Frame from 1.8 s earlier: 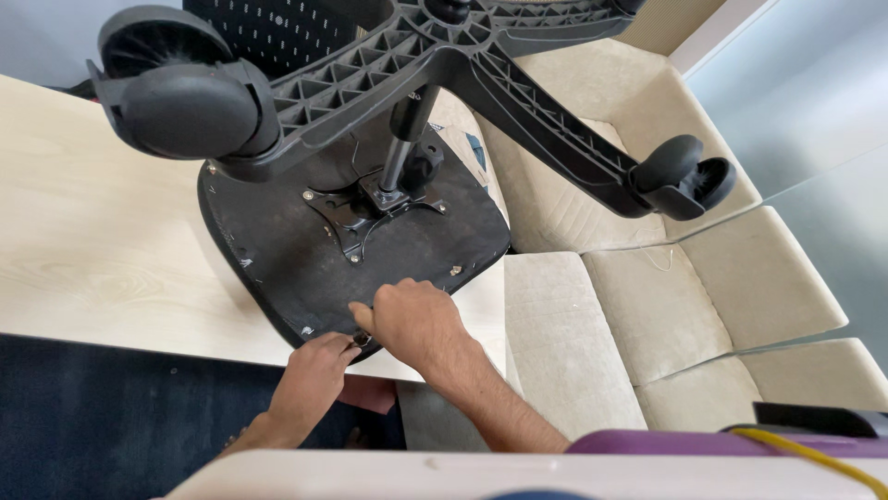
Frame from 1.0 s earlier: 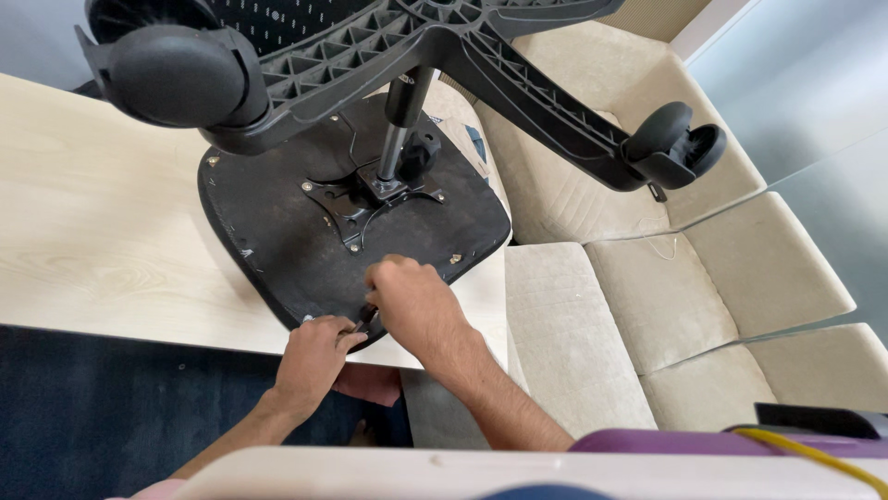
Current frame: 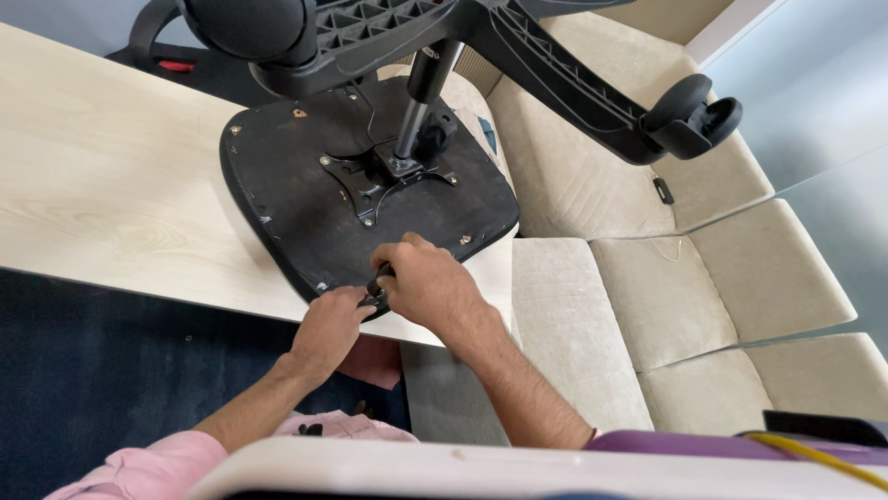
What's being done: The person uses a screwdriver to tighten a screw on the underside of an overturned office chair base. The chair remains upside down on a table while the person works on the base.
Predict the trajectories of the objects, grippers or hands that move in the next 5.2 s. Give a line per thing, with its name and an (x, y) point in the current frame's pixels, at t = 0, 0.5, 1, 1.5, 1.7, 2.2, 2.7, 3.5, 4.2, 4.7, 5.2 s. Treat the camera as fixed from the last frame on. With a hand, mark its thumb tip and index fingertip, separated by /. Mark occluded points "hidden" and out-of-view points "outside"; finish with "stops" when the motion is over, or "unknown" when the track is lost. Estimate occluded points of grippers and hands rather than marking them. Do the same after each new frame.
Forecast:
left hand: (375, 305)/(363, 298) (376, 304)/(366, 306) (377, 303)/(367, 306) (377, 308)/(366, 309) (376, 300)/(369, 303) (383, 303)/(376, 284) (388, 299)/(378, 288) (392, 304)/(380, 280) (399, 298)/(396, 271) stops
right hand: (380, 281)/(379, 266) (401, 284)/(382, 263) (380, 277)/(402, 278) (382, 265)/(390, 262) (382, 269)/(354, 254) (388, 279)/(362, 269) (355, 265)/(378, 235) (391, 277)/(423, 280) (373, 282)/(382, 268) (389, 275)/(396, 254) (391, 277)/(410, 270)

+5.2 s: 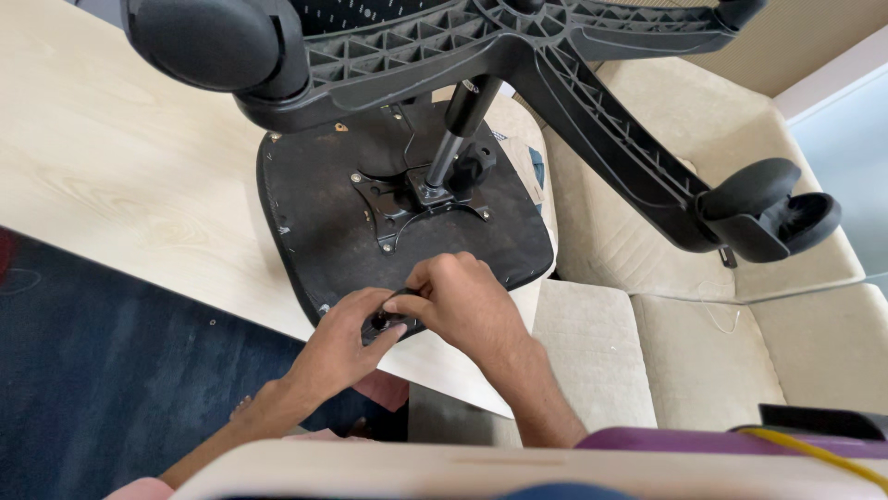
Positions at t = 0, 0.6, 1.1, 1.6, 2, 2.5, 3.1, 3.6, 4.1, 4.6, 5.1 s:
black-handled screwdriver: (393, 308) (400, 300) (407, 304) (401, 307) (393, 309) (390, 316) (374, 324) (372, 324) (360, 328) (365, 323) (380, 314)
left hand: (404, 330)/(400, 301) (406, 327)/(400, 305) (416, 334)/(400, 301) (401, 329)/(403, 303) (405, 332)/(389, 303) (392, 338)/(396, 318) (375, 336)/(372, 329) (372, 336)/(362, 339) stops
right hand: (394, 309)/(416, 302) (406, 303)/(424, 302) (402, 301)/(434, 313) (406, 317)/(406, 293) (388, 291)/(428, 314) (405, 329)/(400, 305) (378, 292)/(411, 322) (379, 284)/(407, 317) (387, 334)/(358, 319) (356, 297)/(393, 335) (382, 324)/(406, 316)

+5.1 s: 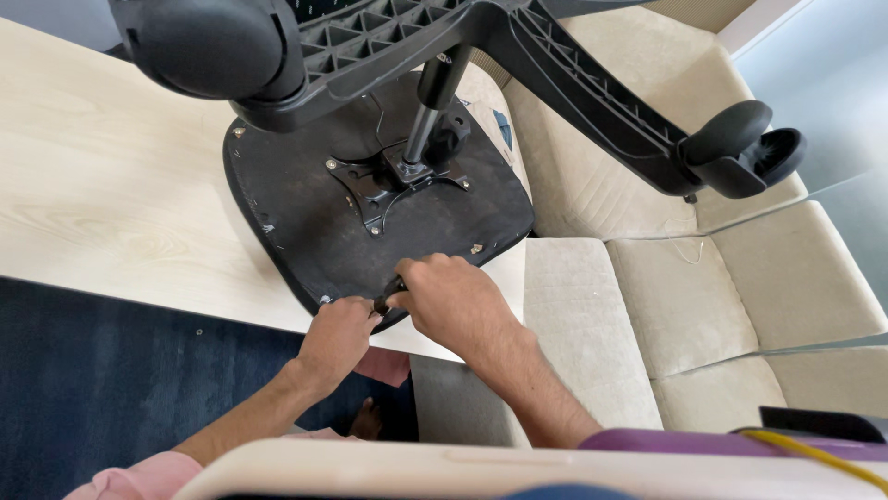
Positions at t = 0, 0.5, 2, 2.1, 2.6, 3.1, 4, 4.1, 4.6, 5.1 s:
right hand: (394, 303)/(415, 291) (387, 259)/(425, 287) (411, 316)/(397, 281) (408, 316)/(415, 295) (385, 284)/(422, 301) (405, 309)/(393, 279) (396, 260)/(435, 287) (387, 288)/(408, 271) (403, 302)/(411, 285) (376, 276)/(414, 294)

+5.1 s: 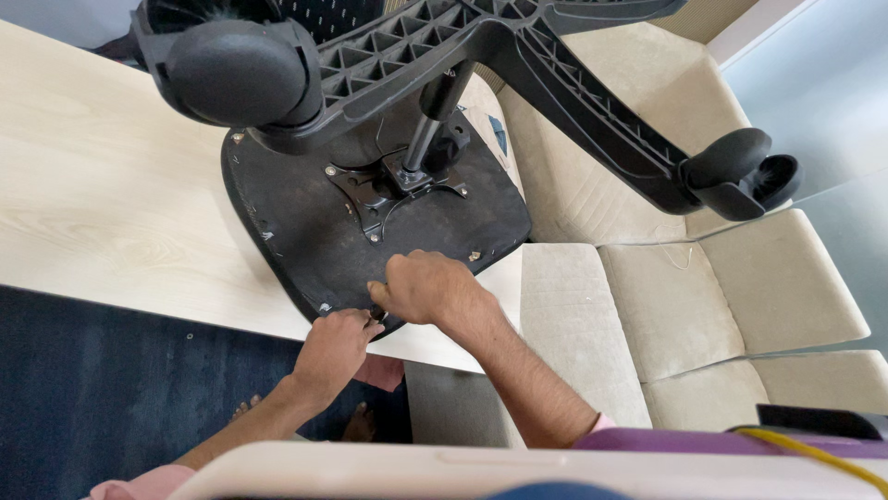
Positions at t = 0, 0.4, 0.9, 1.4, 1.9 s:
right hand: (376, 289)/(414, 306) (399, 314)/(382, 279) (389, 317)/(405, 300) (379, 282)/(406, 301) (385, 317)/(383, 303)

